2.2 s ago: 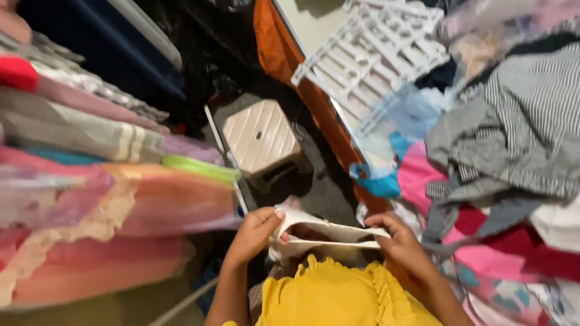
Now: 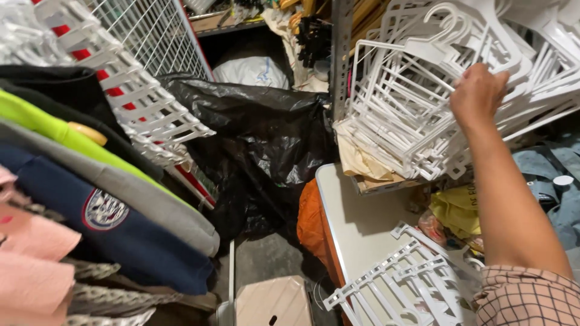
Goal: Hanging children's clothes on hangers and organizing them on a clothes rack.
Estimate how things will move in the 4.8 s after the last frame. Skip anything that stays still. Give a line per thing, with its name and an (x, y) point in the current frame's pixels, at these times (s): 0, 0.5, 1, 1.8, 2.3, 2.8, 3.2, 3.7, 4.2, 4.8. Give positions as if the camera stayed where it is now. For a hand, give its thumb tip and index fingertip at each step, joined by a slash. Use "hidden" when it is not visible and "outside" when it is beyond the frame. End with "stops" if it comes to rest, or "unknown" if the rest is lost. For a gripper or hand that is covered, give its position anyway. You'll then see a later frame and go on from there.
white plastic hanger with lower frame: (430, 91) (387, 171) (345, 232) (333, 317) outside outside outside outside outside outside
right hand: (467, 83)/(469, 81) (474, 158)/(477, 166) (415, 248)/(415, 251) outside unknown

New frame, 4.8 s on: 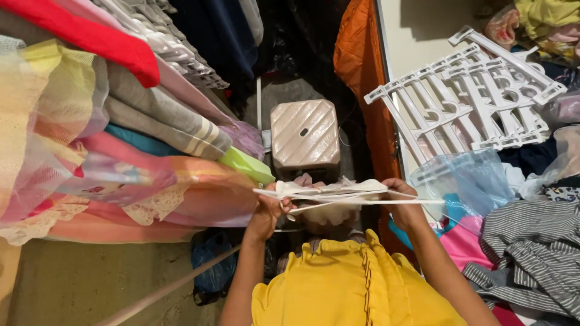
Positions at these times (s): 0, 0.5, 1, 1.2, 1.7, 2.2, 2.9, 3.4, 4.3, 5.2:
white lace-top dress with pink skirt: (326, 199) (356, 191) (316, 194) (307, 189) (304, 191) (339, 190) (327, 184) (330, 197) (321, 190) (321, 195)
white plastic hanger with lower frame: (344, 199) (337, 191) (328, 228) (324, 220) (324, 225) (325, 200) (327, 199) (326, 197) (326, 198) (356, 190)
left hand: (259, 199)/(285, 190) (272, 198)/(286, 193) (284, 190)/(288, 195) (276, 180)/(283, 184) (267, 190)/(270, 193) (281, 204)/(283, 200) (283, 204)/(285, 200) (276, 209)/(278, 200) (267, 202)/(272, 207) (304, 182)/(302, 173)
right hand: (381, 191)/(381, 186) (405, 180)/(400, 182) (401, 176)/(395, 170) (360, 200)/(357, 196) (347, 191)/(346, 193) (382, 152)/(379, 159) (415, 163)/(384, 168) (408, 161)/(389, 175) (378, 175)/(375, 168) (423, 192)/(407, 187)

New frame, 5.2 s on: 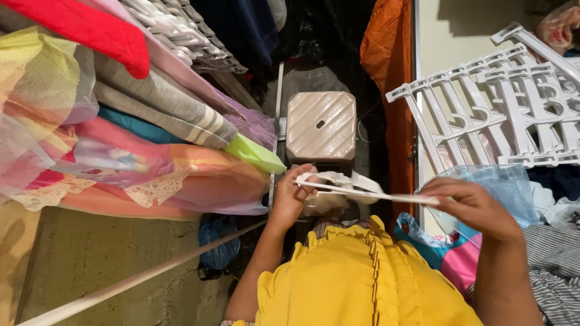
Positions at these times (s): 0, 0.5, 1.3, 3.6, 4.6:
white lace-top dress with pink skirt: (331, 192) (323, 190) (334, 187) (323, 200) (332, 206)
white plastic hanger with lower frame: (367, 192) (412, 173) (434, 156) (453, 18) (453, 18)
white plastic clip hanger: (546, 52) (546, 52) (546, 52) outside outside
left hand: (314, 177)/(313, 168) (297, 176)/(294, 162) (308, 180)/(310, 171) (290, 202)/(289, 201) (304, 205)/(306, 200)
right hand: (438, 203)/(421, 195) (490, 179)/(474, 188) (498, 195)/(487, 198) (533, 135)/(547, 133) (521, 121)/(532, 122)

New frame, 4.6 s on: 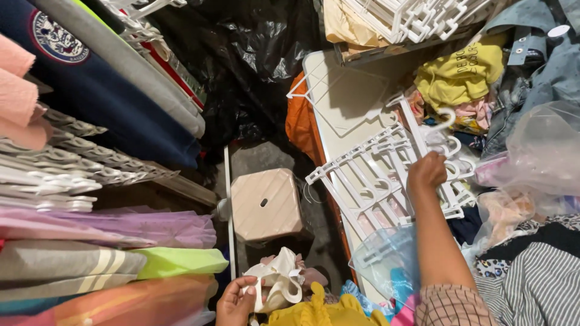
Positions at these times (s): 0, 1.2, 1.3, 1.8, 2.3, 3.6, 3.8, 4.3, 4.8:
white lace-top dress with pink skirt: (281, 281) (222, 301) (230, 304) (244, 289) (232, 294) (264, 281) (272, 280) (253, 289) (234, 298)
white plastic clip hanger: (422, 149) (220, 296) (223, 295) (230, 270) (220, 274) (222, 286) (230, 287) (203, 293) (182, 312)
left hand: (252, 288)/(255, 281) (229, 281)/(225, 261) (229, 278)/(228, 263) (216, 268)/(214, 262) (210, 270)/(209, 265) (208, 278)/(213, 274) (209, 279)/(215, 274) (204, 293)/(202, 278) (214, 280)/(215, 274)
right hand: (421, 159)/(429, 158) (321, 239)/(317, 230) (316, 242)/(314, 232) (270, 285)/(267, 272) (254, 262)/(252, 275) (324, 249)/(310, 231) (324, 237)/(321, 224) (304, 235)/(303, 218) (291, 244)/(266, 229)

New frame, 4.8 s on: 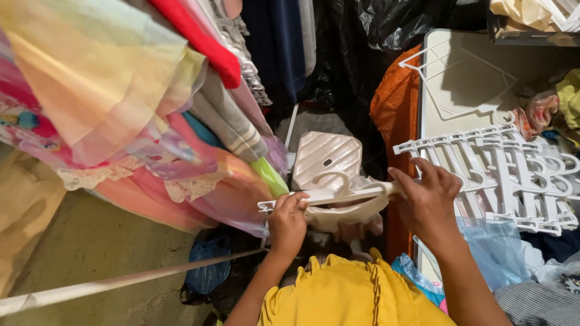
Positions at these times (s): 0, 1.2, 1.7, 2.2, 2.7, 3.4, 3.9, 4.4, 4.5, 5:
white lace-top dress with pink skirt: (344, 216) (349, 219) (338, 201) (267, 180) (142, 116) (212, 102) stops
white plastic clip hanger: (333, 197) (361, 198) (333, 180) (213, 119) outside hidden hidden hidden hidden hidden
gray striped garment with straps: (539, 308) (539, 308) (539, 308) (539, 308) (539, 308) (539, 308) (539, 308) (539, 308) (539, 308) outside
left hand: (302, 201)/(306, 197) (311, 186)/(309, 174) (253, 186)/(268, 182) (195, 204)/(193, 187) (231, 199)/(206, 192) (306, 200)/(291, 186) (295, 222)/(295, 214) unknown
right hand: (400, 196)/(392, 171) (428, 215)/(431, 199) (409, 179)/(409, 170) (320, 93)/(319, 79) outside (175, 50)/(176, 1) (357, 251)/(356, 243) (399, 275)/(399, 273) (453, 299)/(455, 297) outside

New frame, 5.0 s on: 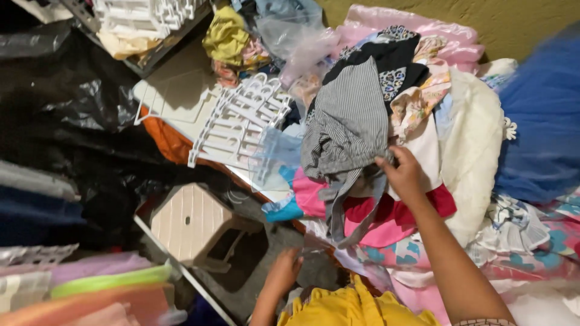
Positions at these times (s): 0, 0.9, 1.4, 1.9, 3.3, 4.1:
gray striped garment with straps: (349, 136) (314, 216) (288, 239) (283, 265) (249, 231) (249, 218)
left hand: (300, 260)/(297, 248) (268, 222)/(259, 212) (312, 261)/(305, 244) (249, 250)/(266, 242) (176, 228)/(190, 225) (179, 225)/(188, 225)
right hand: (378, 163)/(389, 150) (381, 208)/(376, 204) (320, 243)/(314, 236) (310, 255)/(303, 236) (296, 195)/(298, 182) (312, 164)/(304, 152)

